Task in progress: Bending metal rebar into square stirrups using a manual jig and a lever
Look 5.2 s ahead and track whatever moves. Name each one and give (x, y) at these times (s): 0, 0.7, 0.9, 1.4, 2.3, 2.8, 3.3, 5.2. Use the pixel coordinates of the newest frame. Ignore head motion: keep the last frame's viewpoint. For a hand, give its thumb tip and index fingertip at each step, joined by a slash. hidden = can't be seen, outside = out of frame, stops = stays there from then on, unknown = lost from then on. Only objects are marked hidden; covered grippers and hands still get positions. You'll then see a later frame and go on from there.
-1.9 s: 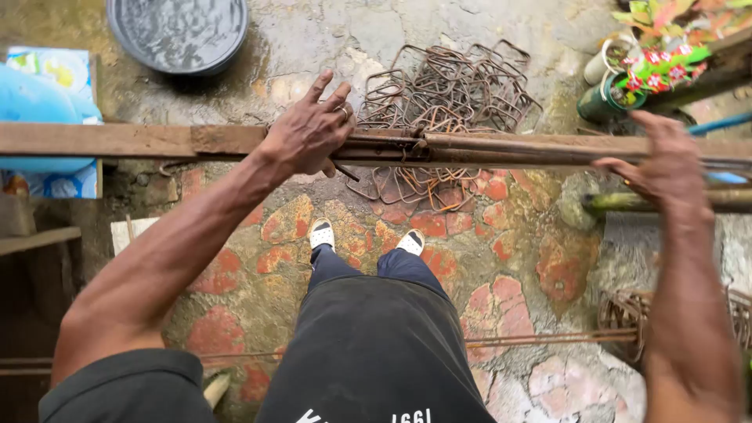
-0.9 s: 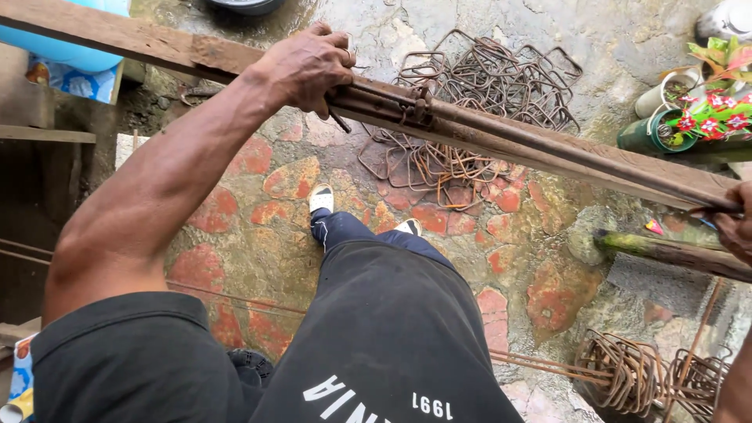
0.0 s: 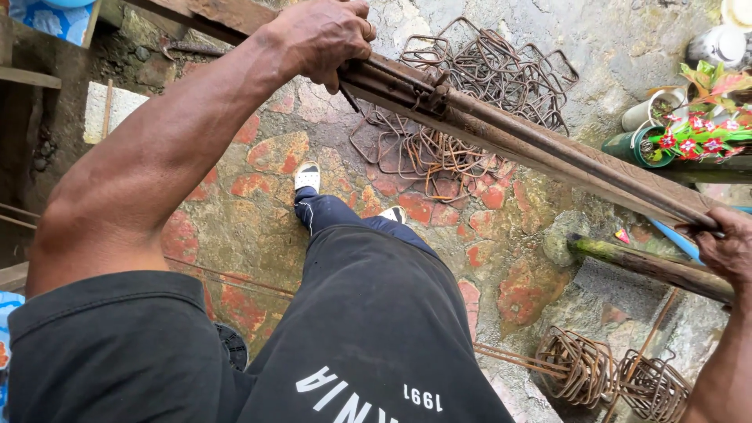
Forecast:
metal pipe lever: (593, 165) (592, 163) (590, 163) (588, 167) (591, 170) (588, 169) (586, 168) (555, 226)
left hand: (331, 88)/(351, 62) (330, 92)/(352, 64) (332, 89)/(354, 63) (333, 91)/(353, 61) (330, 90)/(348, 67) (330, 92)/(362, 46) (326, 107)/(381, 28) (335, 123)/(333, 64)
right hand: (679, 220)/(702, 236) (682, 219)/(697, 234) (680, 217)/(706, 236) (671, 222)/(701, 247) (669, 218)/(700, 243) (667, 219)/(701, 247) (669, 217)/(695, 233) (591, 317)/(590, 320)

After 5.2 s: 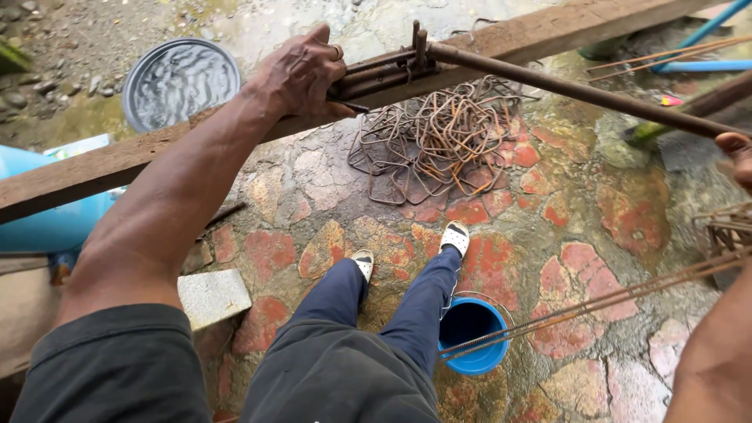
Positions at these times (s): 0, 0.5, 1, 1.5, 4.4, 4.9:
metal pipe lever: (599, 98) (617, 200) (480, 298) (479, 280) hidden hidden
hooked rebar piece: (378, 62) (399, 66) (382, 73) (396, 70) hidden hidden
left hand: (354, 125)/(323, 84) (380, 121)/(350, 75) (367, 124)/(323, 85) (362, 137)/(318, 102) (261, 140)/(222, 98) (236, 160)/(229, 161)
right hand: (720, 135)/(720, 143) (651, 279)/(695, 319) (455, 368)/(488, 414) (470, 367)/(495, 395) unknown

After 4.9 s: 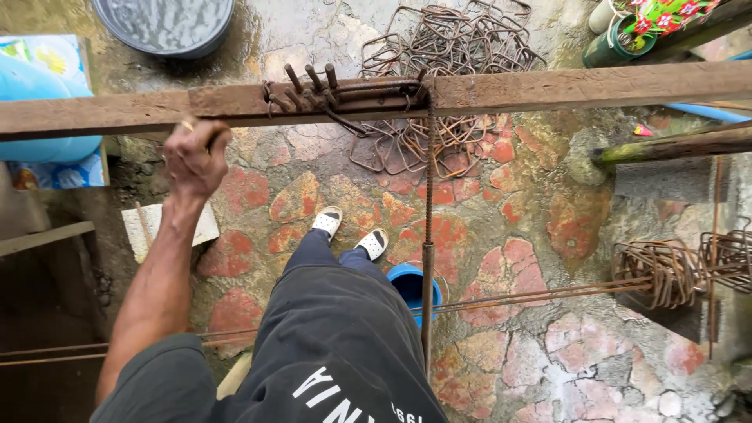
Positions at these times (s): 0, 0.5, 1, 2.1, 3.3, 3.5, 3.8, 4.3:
metal pipe lever: hidden (422, 309) (434, 273) hidden hidden (664, 50) (672, 70) (611, 77)
hooked rebar piece: hidden (395, 91) (394, 84) (383, 84) (339, 75) (357, 81) (364, 86) (358, 84)
left hand: (234, 134)/(227, 132) (289, 179)/(283, 196) (334, 129)/(340, 131) (342, 117)/(356, 120) (314, 125)/(329, 115) (324, 138)/(335, 125) (329, 141)/(339, 127) (332, 137)/(342, 125)

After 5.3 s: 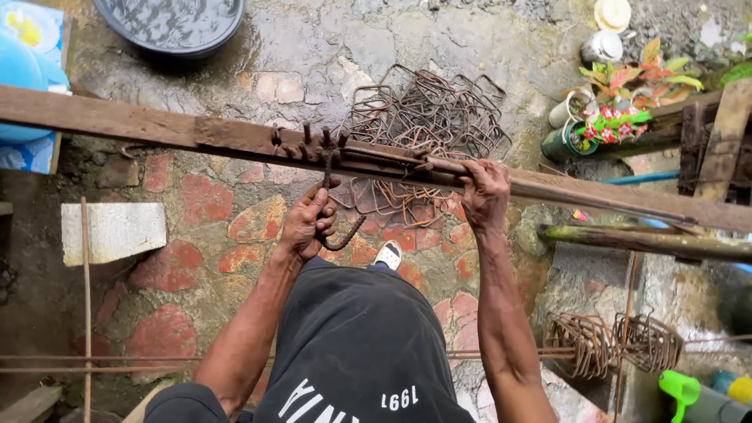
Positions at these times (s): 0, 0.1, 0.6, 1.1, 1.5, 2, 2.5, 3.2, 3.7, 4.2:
metal pipe lever: (564, 193) (566, 195) (542, 192) (539, 197) (565, 206) (569, 209) (561, 204) (550, 181) (556, 182) (555, 177)
hooked rebar piece: (358, 150) (361, 149) (360, 151) (358, 157) (363, 157) (362, 157) (360, 158) (362, 161) (359, 162) (352, 165)
left hand: (325, 189)/(337, 180) (324, 188)/(337, 179) (327, 202)/(319, 173) (331, 208)/(323, 181) (328, 209)/(322, 182) (322, 210)/(317, 183) (365, 235)/(316, 188) (365, 241)/(317, 198) stops
right hand: (460, 174)/(463, 163) (461, 174)/(463, 164) (465, 177)/(458, 164) (460, 170)/(461, 164) (459, 173)/(461, 167) (453, 185)/(459, 168) (469, 189)/(488, 163) (650, 216)/(677, 221) (650, 221)/(675, 224) (650, 214)/(674, 229)

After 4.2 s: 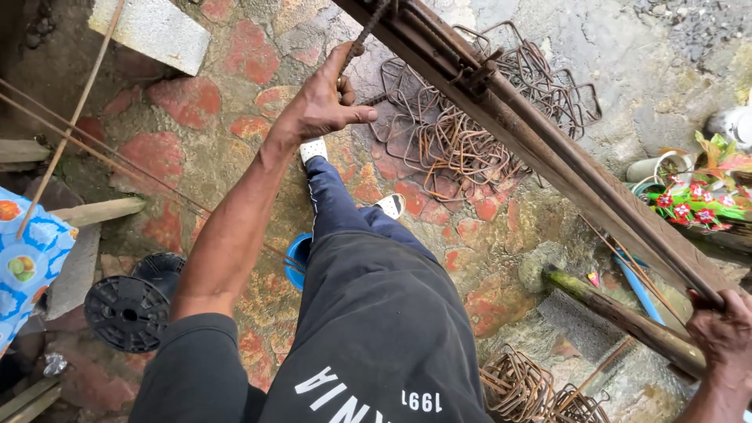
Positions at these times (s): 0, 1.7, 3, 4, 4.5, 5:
metal pipe lever: (611, 197) (534, 272) (373, 238) (385, 223) (395, 226) (306, 314)
hooked rebar piece: (405, 12) (424, 35) (438, 53) (428, 49) (434, 57) (439, 58)
left hand: (374, 115)/(350, 40) (319, 108)/(326, 111) (330, 121)/(340, 127) (332, 112)/(340, 119) (326, 111)/(339, 122) (281, 81)/(294, 98)
right hand: (692, 286)/(709, 314) (499, 403)/(508, 407) (291, 293)/(280, 311) (346, 267)/(332, 268) (359, 261)/(353, 268) (287, 329)/(281, 336)

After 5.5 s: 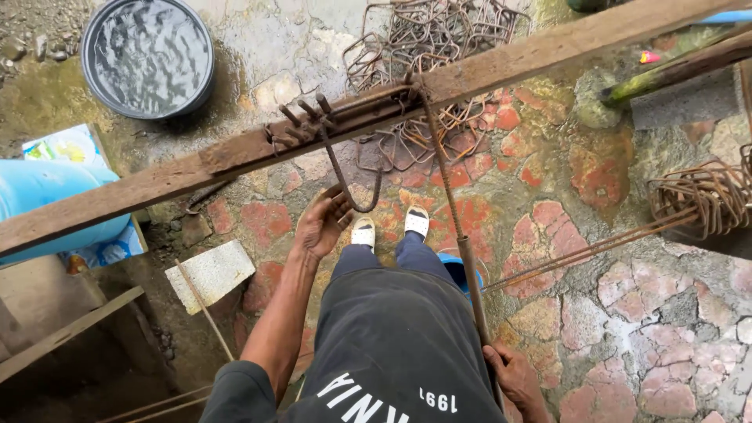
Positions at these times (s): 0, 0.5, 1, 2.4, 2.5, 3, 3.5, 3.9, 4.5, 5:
metal pipe lever: (482, 323) (482, 308) (480, 353) (458, 216) (455, 212) (453, 228) (461, 231) (458, 220) (460, 210) (458, 217)
hooked rebar piece: (370, 99) (358, 102) (338, 99) (360, 99) (363, 96) (354, 101) (354, 101) (354, 101) (359, 99) (362, 97)
left hand: (330, 198)/(340, 191) (322, 172)/(333, 201) (324, 164)/(332, 194) (306, 268)/(310, 272) (305, 250)/(313, 260) (293, 196)/(299, 205) (286, 206)/(294, 201) (317, 170)/(331, 162) (331, 166)/(334, 161) (332, 163)/(332, 160)
right hand: (486, 347)/(480, 354) (483, 332)/(476, 336) (478, 330)/(472, 349) (460, 207)/(447, 224) (459, 207)/(447, 224) (449, 213)/(443, 229) (454, 216)/(450, 231) (451, 221)/(453, 235) (458, 229)/(455, 235) (456, 229)/(466, 218)

